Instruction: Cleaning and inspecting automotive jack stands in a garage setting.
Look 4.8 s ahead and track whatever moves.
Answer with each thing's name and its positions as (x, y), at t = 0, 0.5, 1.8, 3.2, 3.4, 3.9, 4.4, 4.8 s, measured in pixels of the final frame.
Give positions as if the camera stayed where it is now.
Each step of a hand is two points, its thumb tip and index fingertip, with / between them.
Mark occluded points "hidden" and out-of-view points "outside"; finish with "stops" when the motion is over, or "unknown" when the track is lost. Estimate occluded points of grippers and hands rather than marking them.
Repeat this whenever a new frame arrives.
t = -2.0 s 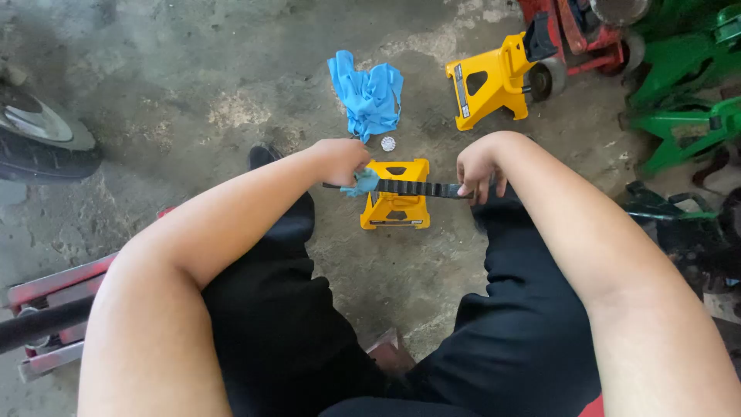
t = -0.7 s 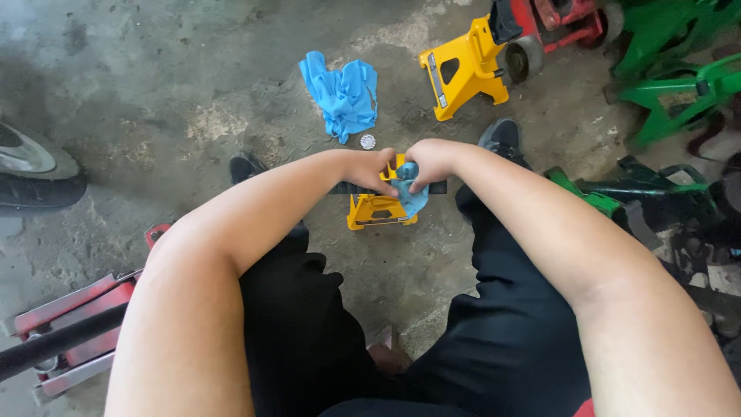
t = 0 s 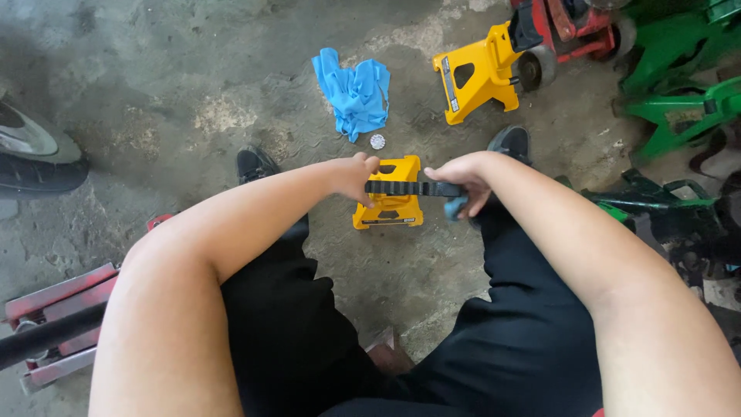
black toothed ratchet bar: (394, 188) (400, 180) (482, 117) (476, 107) (476, 115) stops
small blue rag: (456, 206) (438, 194) hidden (517, 78) (519, 82) (516, 92) (525, 91) (516, 91)
left hand: (369, 210)/(377, 169) (369, 207)/(359, 186) outside/(418, 358) (407, 413)/(405, 390) (407, 411)/(404, 390) (406, 412)/(409, 387) (405, 412)/(407, 389) outside/(402, 401)
right hand: (424, 172)/(446, 204) (423, 168)/(434, 181) (482, 113)/(512, 79) (491, 95)/(517, 85) (507, 98)/(526, 90) (508, 108)/(526, 101) (527, 108)/(531, 103) (519, 103)/(530, 99)

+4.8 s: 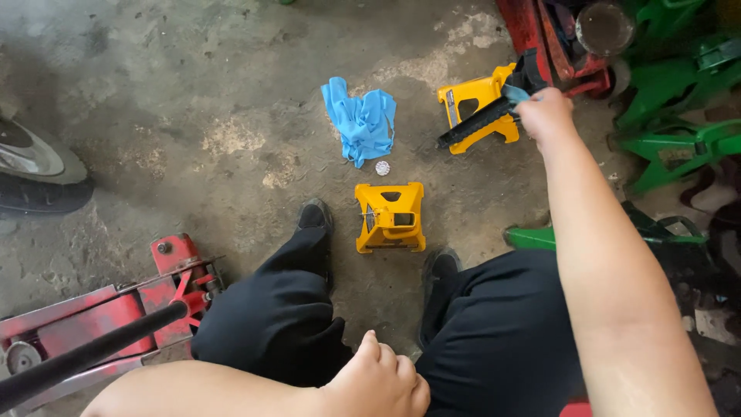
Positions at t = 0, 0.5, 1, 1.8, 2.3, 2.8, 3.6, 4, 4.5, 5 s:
small blue rag: (516, 95) (467, 196) (382, 212) (385, 216) (379, 216) (382, 223) (387, 224) (383, 226) (384, 226) (378, 228)
yellow jack stand base: (390, 218) (390, 218) (390, 218) (390, 218) (390, 218) (377, 219) stops
left hand: (408, 400)/(409, 376) (371, 410)/(364, 348) (339, 382)/(334, 336) (361, 280)/(354, 259) (355, 255)/(350, 235) (366, 238)/(364, 216) (365, 242)/(359, 216) stops
right hand: (519, 106)/(529, 103) (486, 219)/(485, 196) (398, 223)/(391, 213) (395, 215)/(397, 206) (385, 216)/(391, 209) (387, 223)/(393, 215) (396, 221)/(395, 216) stops

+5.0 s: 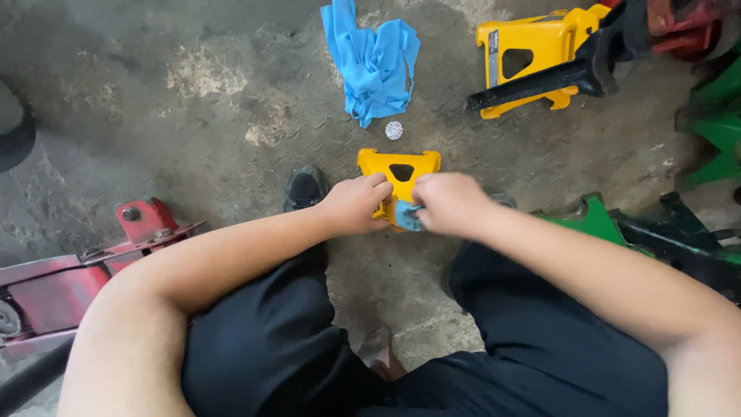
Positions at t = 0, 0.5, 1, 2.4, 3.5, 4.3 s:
small blue rag: (408, 215) (403, 214) (411, 217) (405, 216) (422, 161) (424, 182)
yellow jack stand base: (397, 188) (396, 188) (398, 189) (397, 190) (409, 154) (409, 150)
left hand: (386, 226)/(385, 200) (384, 226)/(384, 200) (387, 228)/(385, 201) (385, 228)/(383, 202) (389, 173)/(401, 145) (404, 176)/(416, 150)
right hand: (429, 215)/(426, 208) (419, 213)/(414, 207) (429, 215)/(424, 211) (420, 215)/(419, 209) (435, 164)/(443, 159) (439, 176)/(438, 155)

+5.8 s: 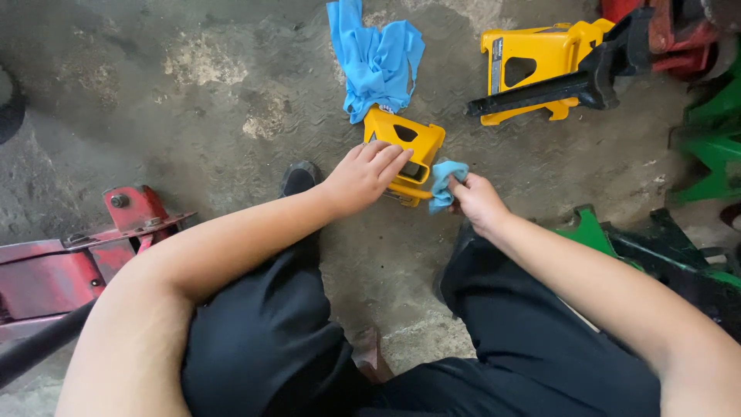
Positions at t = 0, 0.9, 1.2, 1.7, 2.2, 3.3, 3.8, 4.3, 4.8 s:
small blue rag: (446, 184) (441, 176) (437, 171) (425, 146) (400, 168) stops
left hand: (386, 179)/(408, 149) (386, 188)/(407, 153) (387, 192)/(407, 154) (390, 185)/(393, 146) (382, 180)/(374, 155) stops
right hand: (445, 179)/(440, 186) (442, 170)/(437, 176) (435, 168)/(432, 174) (443, 153)/(438, 146) (398, 210)/(408, 189) (407, 217)/(405, 183) (412, 208)/(405, 180) stops

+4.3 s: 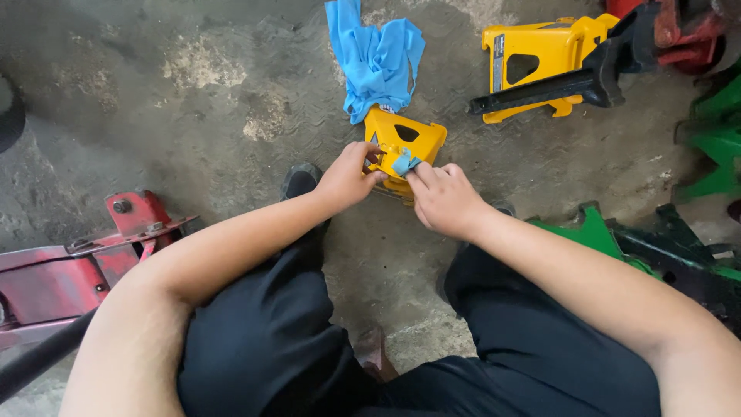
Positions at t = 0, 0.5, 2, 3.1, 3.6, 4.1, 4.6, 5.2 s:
small blue rag: (405, 163) (407, 163) (360, 131) (380, 148) (382, 149) (383, 142) (387, 130) (384, 154)
left hand: (384, 177)/(377, 150) (384, 176)/(378, 151) (364, 143)/(352, 129) (379, 169)/(381, 166) (379, 177)/(380, 166) (376, 159)/(373, 148) (381, 157)/(387, 139) (381, 165)/(384, 150)
right hand: (419, 205)/(409, 175) (419, 203)/(409, 176) (454, 165)/(463, 147) (431, 202)/(436, 174) stops

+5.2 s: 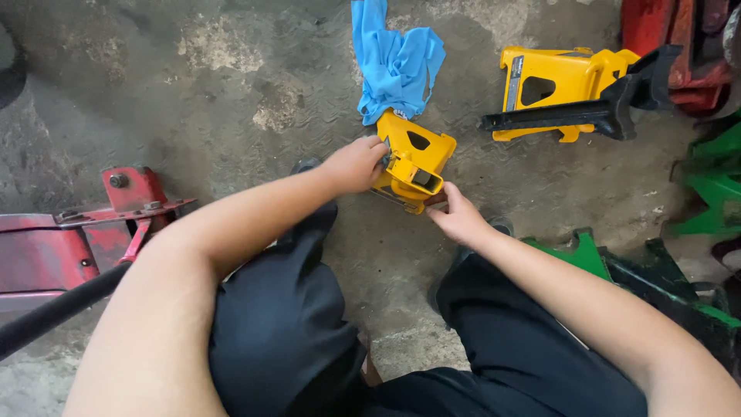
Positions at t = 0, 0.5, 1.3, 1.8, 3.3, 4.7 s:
small blue rag: (384, 159) (379, 155) (360, 171) (365, 192) (389, 193) (466, 198)
small metal release handle: hidden (377, 160) (343, 190) (350, 200) (363, 190) (371, 104)
left hand: (380, 170)/(385, 155) (377, 162)/(376, 148) (367, 170)/(367, 178) (364, 180)/(365, 195) (361, 182)/(378, 179) (380, 119)/(383, 100)
right hand: (428, 210)/(431, 189) (430, 208)/(430, 188) (406, 238)/(413, 234) (378, 196)/(375, 182) (401, 214)/(396, 198) (460, 211)/(450, 189)

